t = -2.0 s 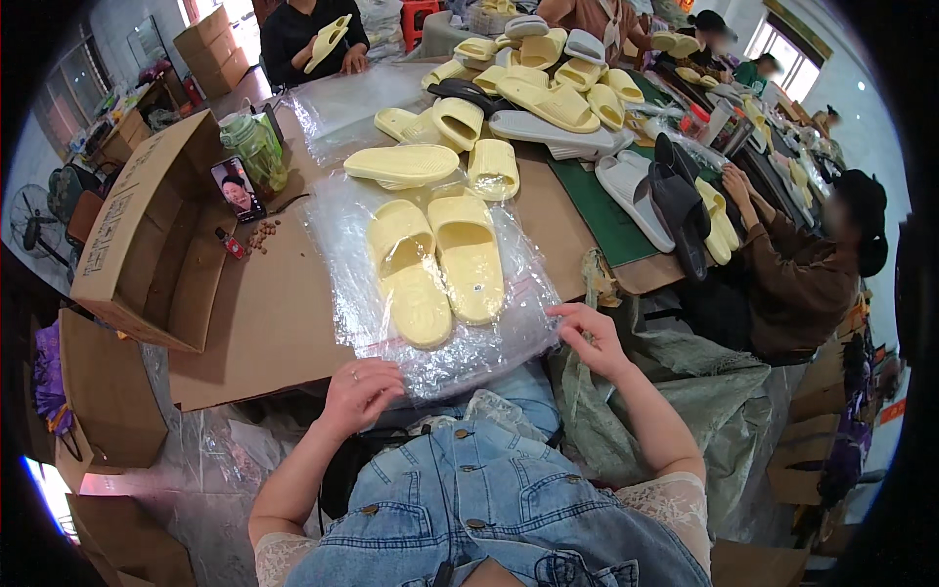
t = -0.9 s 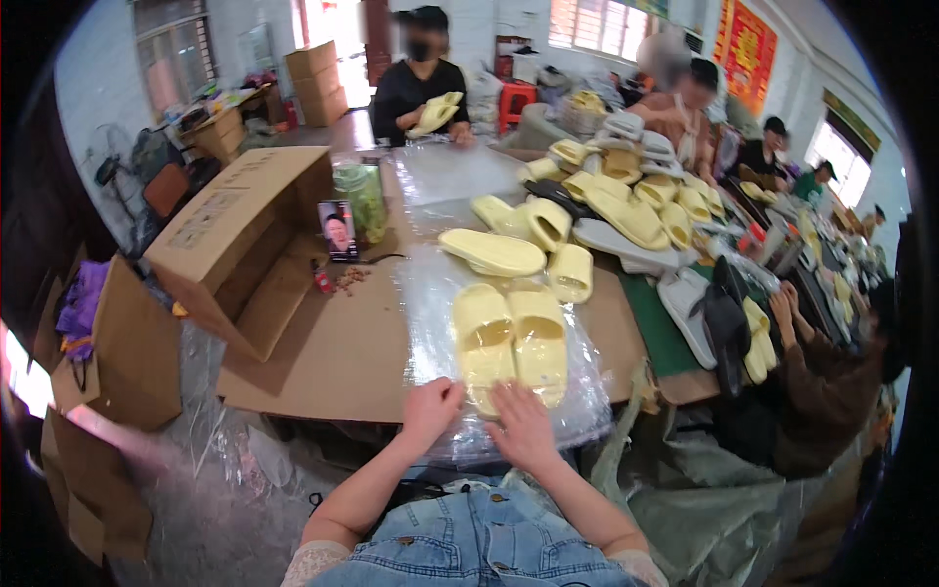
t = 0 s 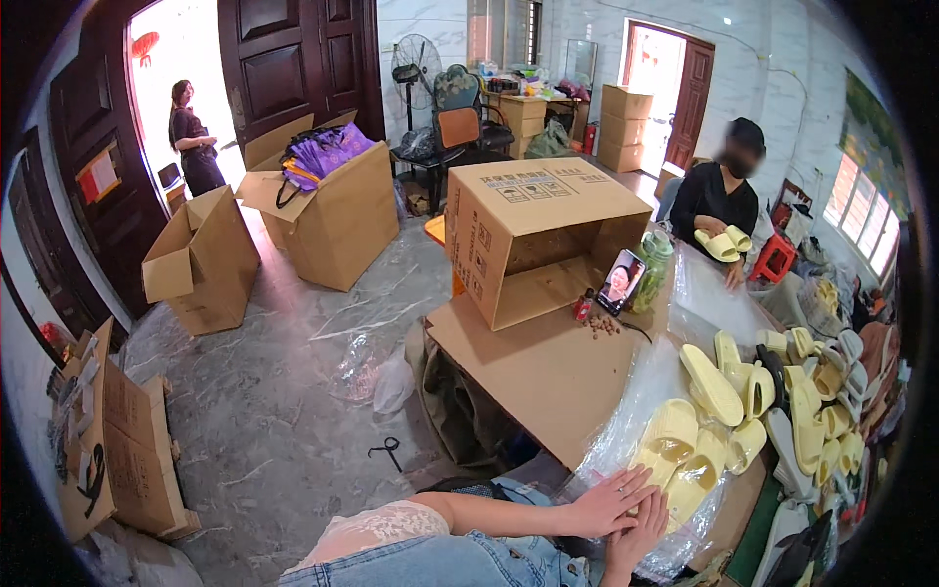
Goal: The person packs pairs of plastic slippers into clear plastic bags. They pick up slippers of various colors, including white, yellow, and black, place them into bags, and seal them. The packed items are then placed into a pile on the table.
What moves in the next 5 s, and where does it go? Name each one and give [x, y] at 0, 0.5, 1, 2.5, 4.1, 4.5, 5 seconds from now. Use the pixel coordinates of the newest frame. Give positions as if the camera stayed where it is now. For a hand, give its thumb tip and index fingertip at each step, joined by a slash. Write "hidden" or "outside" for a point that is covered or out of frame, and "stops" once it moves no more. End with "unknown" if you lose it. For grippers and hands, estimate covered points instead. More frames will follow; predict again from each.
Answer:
left hand: [633, 522]/[652, 484] [632, 525]/[653, 486] [615, 515]/[637, 475] [631, 485]/[651, 463] [635, 464]/[649, 423] stops
right hand: [623, 511]/[653, 491] [658, 537]/[690, 524] [645, 539]/[684, 526] [645, 537]/[681, 526] [649, 537]/[684, 525] [670, 476]/[688, 483] [670, 456]/[678, 466]

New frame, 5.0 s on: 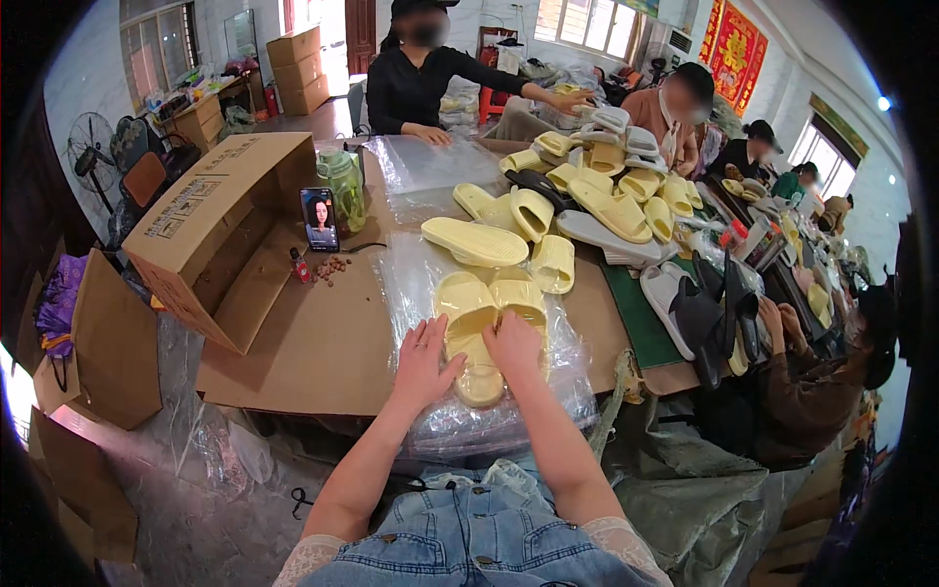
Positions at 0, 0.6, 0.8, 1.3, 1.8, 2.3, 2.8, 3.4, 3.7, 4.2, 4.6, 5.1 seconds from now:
yellow slipper pair in clear bag: [491, 332] [496, 342] [504, 353] [678, 425] [621, 475] hidden hidden hidden hidden hidden hidden hidden
pair of black slippers: [712, 317] [712, 317] [712, 317] [712, 317] [712, 317] [712, 317] [693, 295] [595, 324] [618, 325] [607, 341] [606, 339] [598, 409]
left hand: [462, 358]/[440, 316] [450, 350]/[434, 321] [441, 348]/[430, 325] [442, 348]/[432, 329] [442, 351]/[433, 330] [446, 355]/[435, 332] [448, 356]/[436, 333] [452, 358]/[437, 334] [453, 359]/[438, 335] [452, 360]/[437, 333] [463, 376]/[453, 341] [475, 398]/[468, 369]
right hand: [487, 325]/[504, 326] [496, 331]/[509, 335] [505, 346]/[515, 349] [678, 420]/[670, 423] [643, 450]/[649, 455] [627, 371]/[632, 370] [671, 303]/[680, 306] [552, 342]/[568, 341] [575, 346]/[590, 345] [605, 328]/[628, 319] [614, 328]/[622, 328] [615, 388]/[608, 386]

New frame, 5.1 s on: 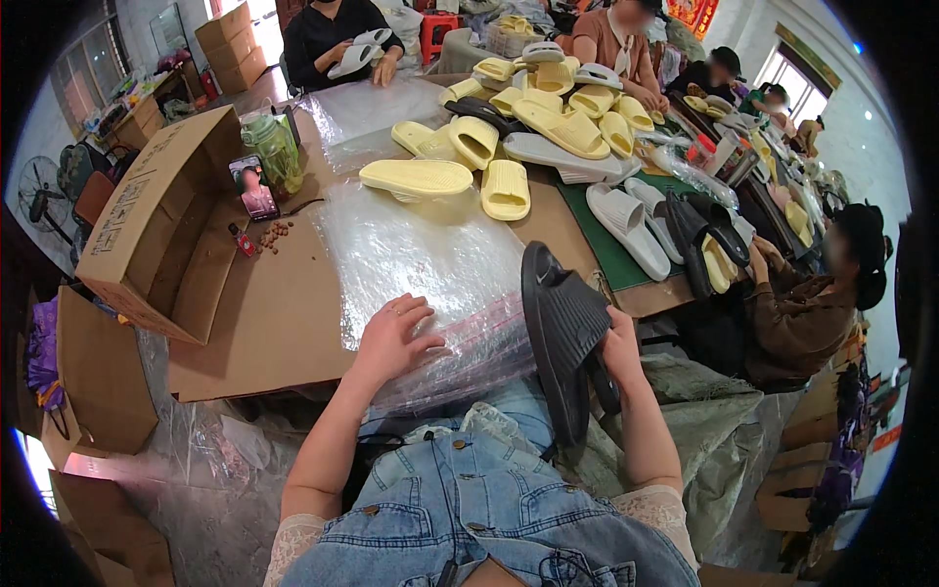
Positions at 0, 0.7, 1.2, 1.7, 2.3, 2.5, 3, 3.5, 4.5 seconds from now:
pair of black slippers: [569, 340] [523, 368] [511, 357] [481, 332] [480, 341] [483, 343] [471, 340] [472, 339] [461, 290]
left hand: [438, 343]/[427, 313] [421, 301]/[420, 297] [418, 311]/[420, 304] [445, 311]/[445, 307] [475, 340]/[483, 314] [485, 340]/[487, 313] [486, 330]/[485, 299] [472, 326]/[468, 309] [491, 350]/[495, 338]
right hand: [587, 315]/[580, 313] [545, 358]/[544, 345] [524, 351]/[532, 340] [488, 320]/[500, 315] [483, 341]/[502, 336] [483, 344]/[503, 337] [474, 349]/[494, 338] [473, 355]/[488, 341] [455, 288]/[471, 283]

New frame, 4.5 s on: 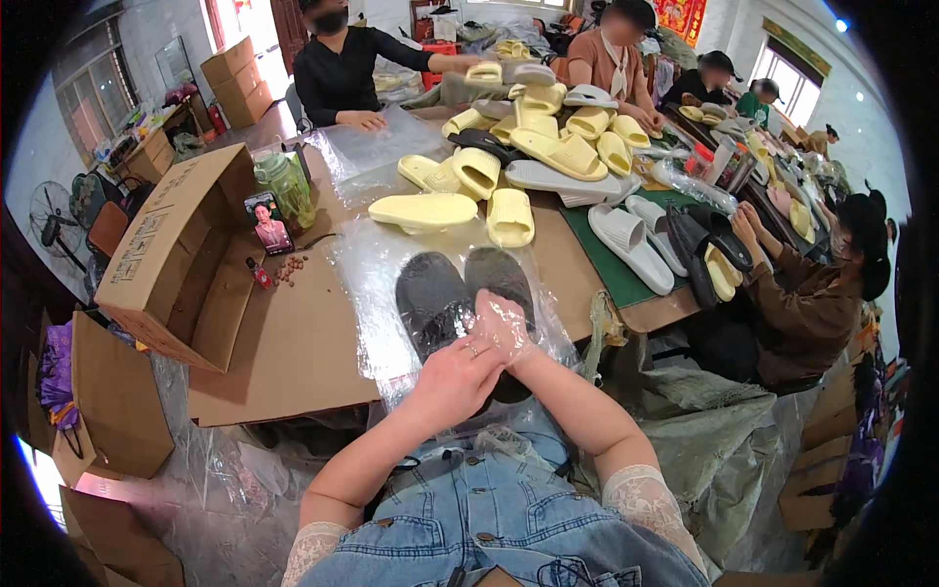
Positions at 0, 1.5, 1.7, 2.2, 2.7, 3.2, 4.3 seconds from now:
pair of black slippers: [469, 316] [453, 300] stops
left hand: [501, 371]/[504, 360] [419, 416]/[425, 402] [407, 390]/[407, 393] [402, 356]/[403, 376] [399, 359]/[403, 379] [401, 359]/[403, 379] [406, 315]/[401, 312]
right hand: [465, 314]/[481, 309] [559, 349]/[555, 348] [557, 330]/[554, 338] [496, 342]/[494, 323] [480, 360]/[488, 319] [493, 332]/[508, 300] [456, 291]/[469, 292]

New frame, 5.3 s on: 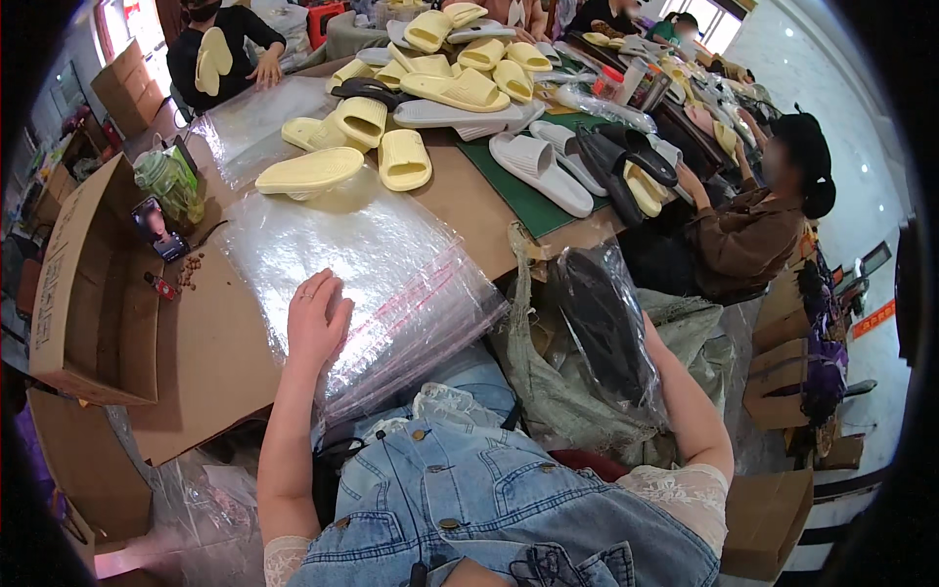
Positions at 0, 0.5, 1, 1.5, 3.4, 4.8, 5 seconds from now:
pair of black slippers: [605, 323] [595, 354] hidden hidden hidden hidden hidden
clear plastic bag: [605, 317] [595, 354] hidden hidden hidden hidden hidden
pair of black slippers: [624, 166] [624, 166] [608, 176] [583, 181] [378, 269] [451, 336] [452, 361]
right hand: [616, 310]/[607, 311] [611, 337]/[611, 341] [608, 223]/[620, 208] [590, 173]/[589, 154] [371, 255]/[401, 249] [484, 322]/[479, 296] [482, 349]/[490, 333]

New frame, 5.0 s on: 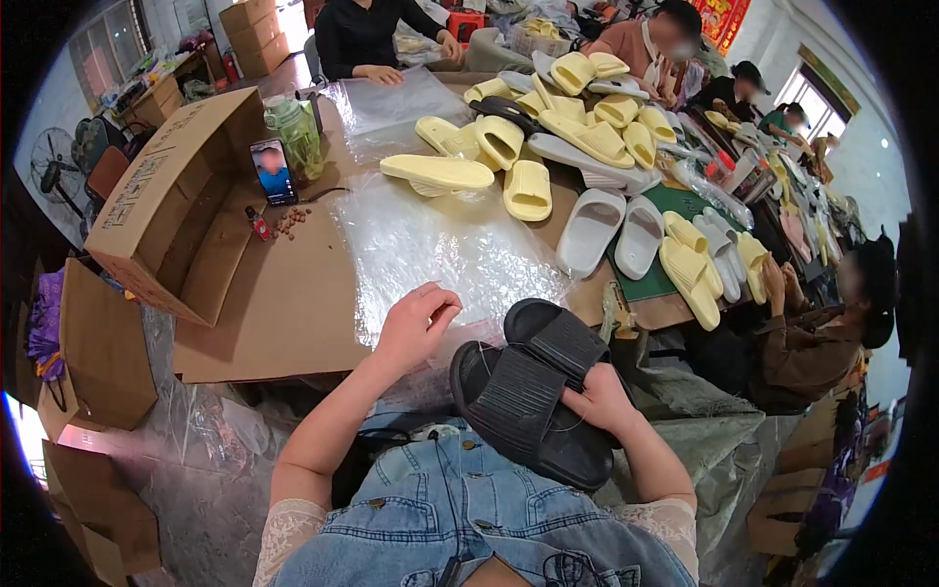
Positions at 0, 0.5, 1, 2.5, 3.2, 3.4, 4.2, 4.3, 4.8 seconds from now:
pair of black slippers: [538, 389] [520, 360] [482, 333] [448, 294] [458, 293] [462, 297] [477, 267] stops
clear plastic bag: [448, 293] [442, 297] [451, 289] [454, 287] [454, 283] [459, 287] [475, 287] stops
left hand: [454, 308]/[453, 305] [440, 301]/[438, 298] [480, 319]/[481, 313] [465, 379]/[463, 381] [526, 362]/[544, 336] [538, 369]/[556, 348] [429, 346]/[436, 295] [409, 350]/[422, 306] [390, 353]/[383, 310]
right hand: [553, 387]/[563, 375] [524, 354]/[551, 358] [480, 318]/[506, 321] [444, 284]/[464, 296] [455, 286]/[474, 308] [452, 291]/[473, 312] [472, 235]/[491, 252] [474, 236]/[491, 254] [476, 295]/[488, 275]

